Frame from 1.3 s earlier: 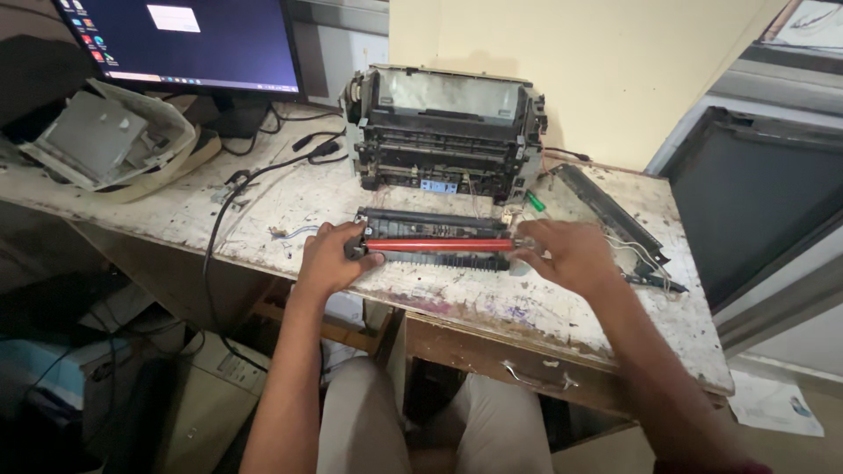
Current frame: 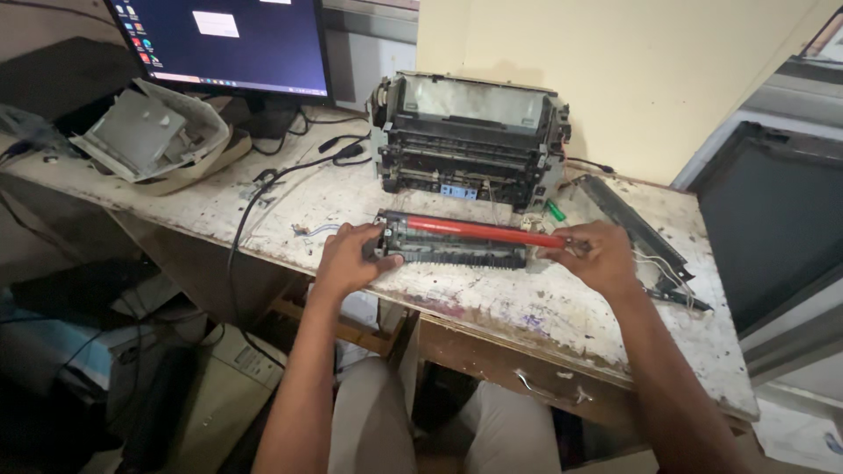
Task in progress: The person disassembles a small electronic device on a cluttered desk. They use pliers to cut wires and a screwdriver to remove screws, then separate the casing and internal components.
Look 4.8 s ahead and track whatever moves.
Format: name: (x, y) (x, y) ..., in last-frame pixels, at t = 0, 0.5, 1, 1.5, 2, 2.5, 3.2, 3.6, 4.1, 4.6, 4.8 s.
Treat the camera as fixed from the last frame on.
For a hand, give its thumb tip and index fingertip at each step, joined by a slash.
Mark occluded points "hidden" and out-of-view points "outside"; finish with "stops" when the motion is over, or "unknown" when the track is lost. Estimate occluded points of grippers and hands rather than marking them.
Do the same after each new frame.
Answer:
red printer pressure roller: (485, 233) (480, 231) (475, 226) (468, 229) (464, 229) (475, 230) (454, 233) (451, 231) (463, 231) stops
left hand: (399, 264)/(380, 226) (426, 230)/(428, 209) (425, 226)/(424, 212) (421, 226)/(423, 217) (415, 225)/(417, 219) (420, 225)/(430, 225) (429, 231)/(430, 224) (432, 229)/(433, 220) (413, 226)/(427, 216) (405, 227)/(406, 212) (405, 226)/(407, 214)
right hand: (542, 255)/(550, 234) (539, 251)/(554, 235) (542, 241)/(559, 231) (531, 253)/(543, 238) (534, 247)/(536, 232) (537, 255)/(548, 246) (512, 250)/(519, 249) (510, 242)/(507, 226) (516, 245)/(522, 231) stops

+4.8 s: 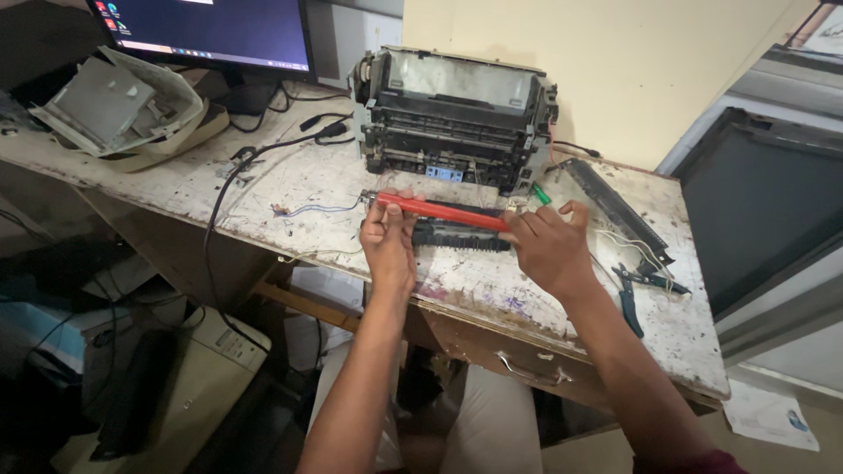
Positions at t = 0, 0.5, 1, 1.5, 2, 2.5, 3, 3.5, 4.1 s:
red printer pressure roller: (456, 215) (506, 230) (514, 237) (534, 235) (535, 205) (442, 197) (488, 212) stops
left hand: (395, 207)/(397, 194) (460, 233)/(451, 217) (455, 231)/(452, 214) (482, 256)/(486, 244) (487, 265)/(492, 245) (466, 242)/(478, 231) (471, 242)/(481, 253) (471, 241)/(481, 235) (471, 245)/(471, 239)
right hand: (506, 234)/(509, 215) (512, 236)/(513, 222) (495, 249)/(526, 239) (526, 230)/(535, 226) (520, 198)/(518, 202) (466, 224)/(467, 194) (481, 217)/(477, 217) (483, 217)/(471, 206) (477, 219)/(471, 218)

